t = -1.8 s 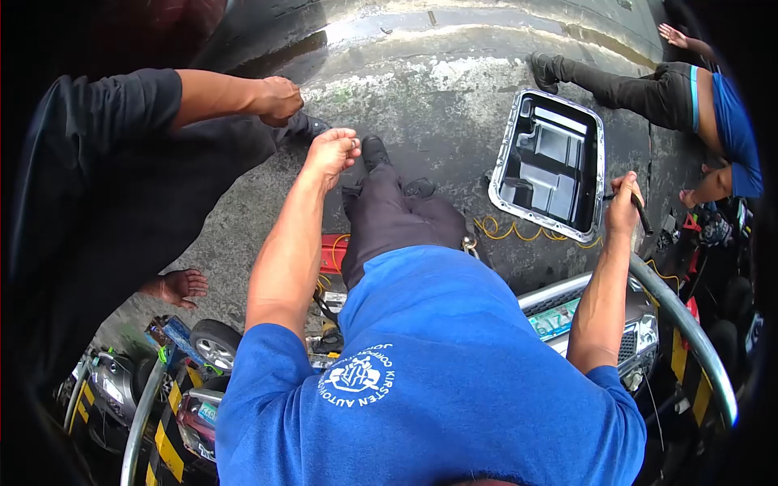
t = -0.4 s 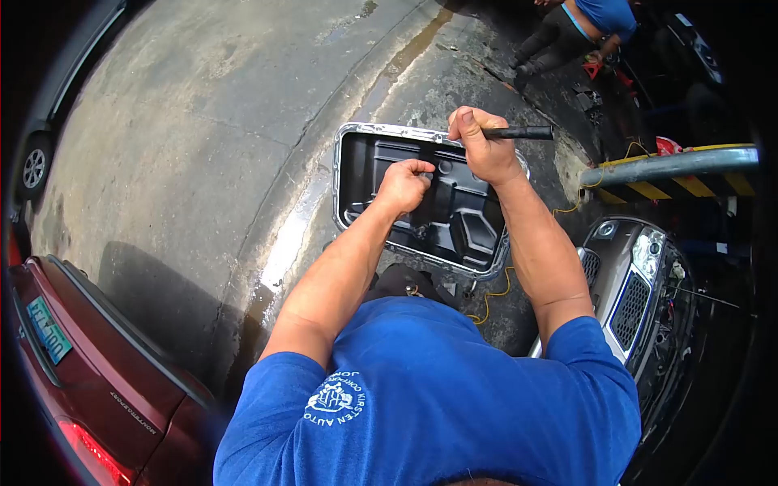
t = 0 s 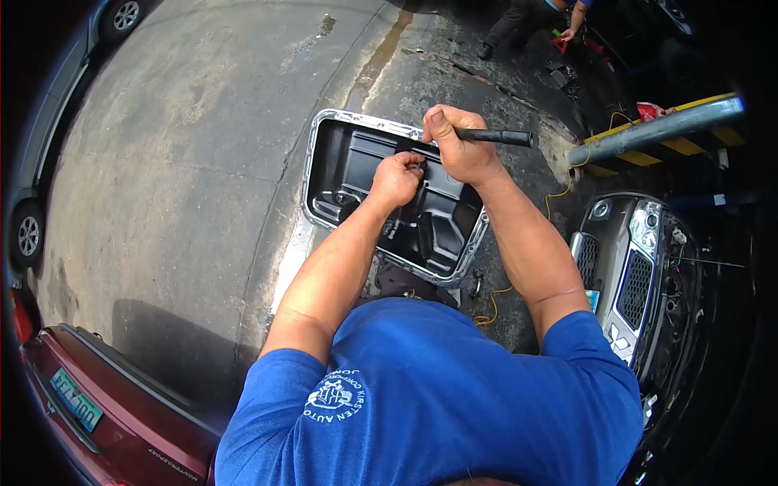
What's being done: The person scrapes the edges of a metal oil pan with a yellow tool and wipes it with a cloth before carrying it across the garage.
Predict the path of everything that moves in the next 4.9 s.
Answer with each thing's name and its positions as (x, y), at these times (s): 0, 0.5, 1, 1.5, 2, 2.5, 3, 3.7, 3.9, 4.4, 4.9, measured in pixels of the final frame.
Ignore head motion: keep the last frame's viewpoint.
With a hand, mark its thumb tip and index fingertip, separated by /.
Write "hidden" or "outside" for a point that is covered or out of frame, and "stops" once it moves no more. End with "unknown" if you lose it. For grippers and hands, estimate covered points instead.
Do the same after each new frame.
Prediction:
black metal oil pan with tube: (397, 197) (434, 174) (440, 178) (440, 182) (451, 190) (450, 192) (451, 187) (450, 185) (448, 183) (436, 185) (419, 163)
left hand: (419, 171)/(421, 160) (427, 161)/(429, 150) (468, 180)/(465, 180) (468, 181)/(463, 182) (446, 173)/(439, 158) (457, 175)/(456, 164) (373, 182)/(378, 176) (394, 202)/(400, 200) (395, 203)/(400, 201) (384, 181)/(379, 171) (417, 209)/(404, 172)
right hand: (428, 112)/(428, 136) (451, 81)/(447, 112) (459, 93)/(457, 122) (457, 98)/(454, 126) (473, 99)/(467, 130) (479, 100)/(472, 130) (491, 100)/(479, 128) (489, 98)/(477, 126) (486, 94)/(474, 123) (481, 83)/(474, 114) (424, 114)/(436, 129)

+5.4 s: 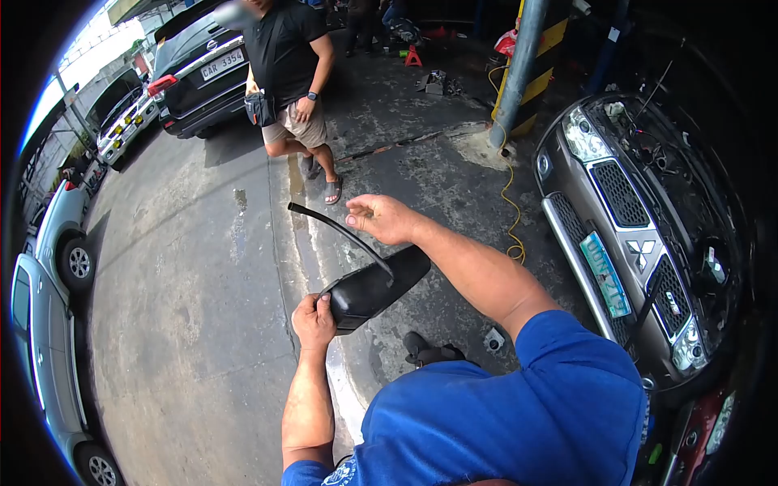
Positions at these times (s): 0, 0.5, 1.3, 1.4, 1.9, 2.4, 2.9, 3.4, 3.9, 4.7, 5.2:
black metal oil pan with tube: (374, 287) (393, 276) (387, 269) (386, 257) (390, 203) (391, 185) (399, 183) (407, 175) (432, 194) (426, 213) (425, 218)
left hand: (324, 293)/(321, 304) (307, 266)/(327, 270) (309, 259)/(325, 262) (307, 247)/(322, 250) (317, 171)/(329, 180) (343, 132)/(344, 145) (354, 137)/(361, 152) (357, 152)/(372, 169) (387, 178)/(399, 177) (399, 194)/(410, 195) (392, 202)/(404, 202)
right hand: (348, 218)/(349, 208) (482, 233)/(461, 247) (459, 233)/(448, 244) (457, 221)/(446, 233) (465, 194)/(452, 195) (463, 198)/(448, 195) (466, 189)/(453, 186) (426, 162)/(429, 162) (457, 197)/(504, 154) (462, 211)/(473, 208) (460, 213)/(474, 207)

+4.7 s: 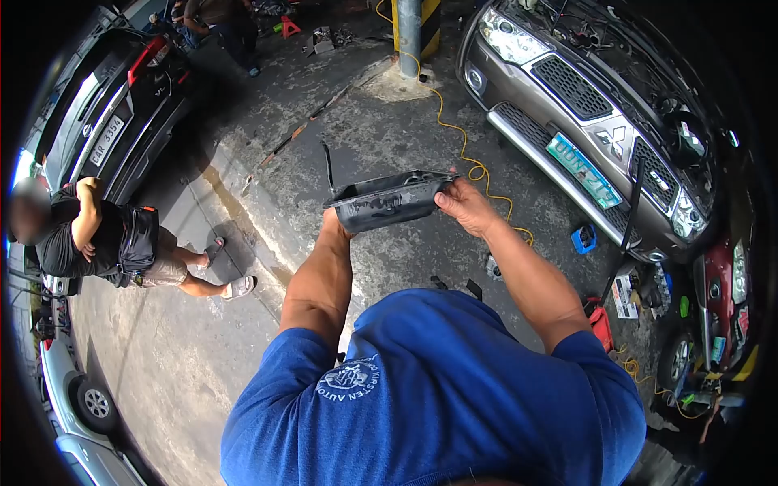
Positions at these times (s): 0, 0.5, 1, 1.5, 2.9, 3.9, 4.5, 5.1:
black metal oil pan with tube: (389, 202) (389, 206) (388, 206) (411, 173) (382, 26) outside stops
left hand: (346, 190)/(359, 184) (342, 199)/(354, 192) (356, 189)/(371, 185) (360, 176)/(371, 169) (343, 48)/(346, 45) outside outside outside
right hand: (437, 194)/(441, 175) (436, 197)/(442, 174) (434, 200)/(451, 177) (475, 179)/(471, 180) (428, 20)/(425, 21) outside outside outside

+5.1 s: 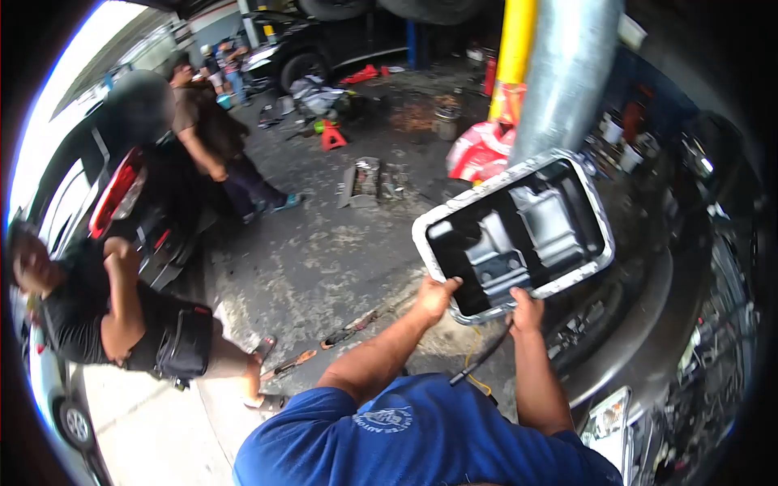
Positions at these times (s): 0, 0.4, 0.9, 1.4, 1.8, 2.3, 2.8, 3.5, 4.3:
black metal oil pan with tube: (513, 236) (508, 239) (505, 239) (505, 241) (508, 240) (510, 238) (523, 230) (510, 235) (504, 250)
left hand: (459, 280)/(459, 268) (457, 279)/(455, 263) (455, 280)/(455, 265) (455, 279)/(456, 267) (456, 278)/(456, 269) (458, 284)/(455, 265) (453, 288)/(459, 266) (456, 287)/(460, 271) (439, 292)/(447, 281)
right hand: (513, 290)/(517, 281) (515, 284)/(513, 274) (513, 286)/(511, 275) (510, 287)/(512, 281) (509, 287)/(512, 275) (513, 287)/(515, 273) (516, 292)/(521, 277) (515, 287)/(513, 282) (513, 302)/(504, 294)

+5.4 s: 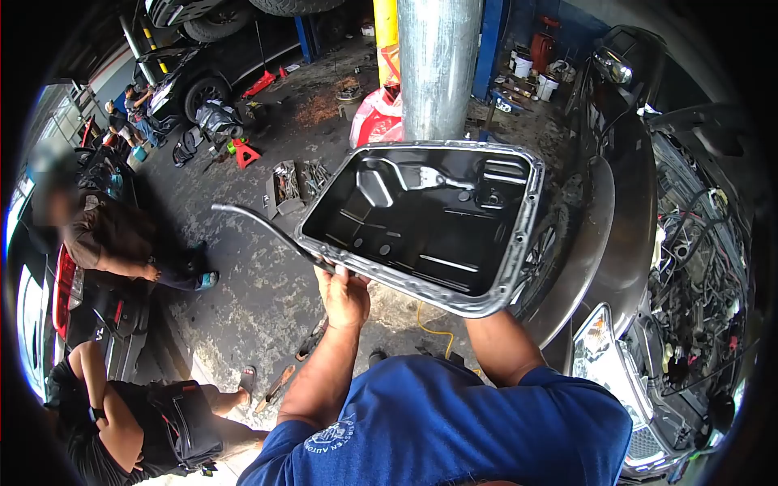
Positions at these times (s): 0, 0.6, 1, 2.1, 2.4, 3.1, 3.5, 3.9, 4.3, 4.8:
black metal oil pan with tube: (423, 224) (363, 270) (361, 276) (369, 270) (372, 269) (377, 242) (364, 233) (330, 227) (281, 210) (240, 222)
left hand: (343, 264)/(329, 237) (320, 262)/(340, 253) (326, 268)/(339, 261) (342, 275)/(349, 263) (334, 271)/(345, 262) (346, 287)/(341, 279) (324, 284)/(333, 288) (294, 273)/(306, 270) (260, 261)/(265, 266) (227, 264)/(229, 272)
right hand: (467, 219)/(432, 210) (400, 290)/(406, 244) (397, 291)/(408, 248) (411, 277)/(408, 242) (414, 273)/(409, 241) (423, 237)/(411, 222) (391, 206)/(405, 225) (352, 207)/(368, 214) (298, 222)/(327, 175) (259, 218)/(274, 165)

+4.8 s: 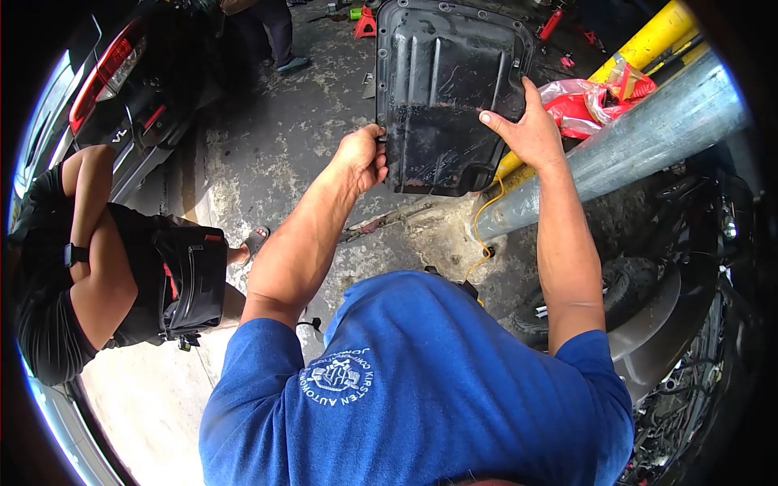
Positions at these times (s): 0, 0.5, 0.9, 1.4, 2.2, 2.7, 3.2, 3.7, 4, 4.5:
black metal oil pan with tube: (447, 100) (437, 68) (482, 57) (497, 58) (496, 60) (497, 60) (501, 57) (496, 51) (493, 59) (482, 69)
left hand: (383, 130)/(386, 142) (368, 120)/(371, 127) (412, 121)/(369, 88) (427, 88)/(389, 77) (456, 119)/(383, 69) (432, 102)/(393, 67) (416, 98)/(391, 76) (509, 146)/(512, 94) (508, 137)/(501, 81) (398, 133)/(354, 97)
right hand: (484, 117)/(528, 81) (527, 74)/(503, 73) (555, 81)/(524, 77) (568, 90)/(538, 73) (565, 95)/(533, 76) (563, 99)/(530, 77) (562, 105)/(530, 85) (550, 108)/(518, 88) (552, 117)/(515, 98) (537, 111)/(506, 96)

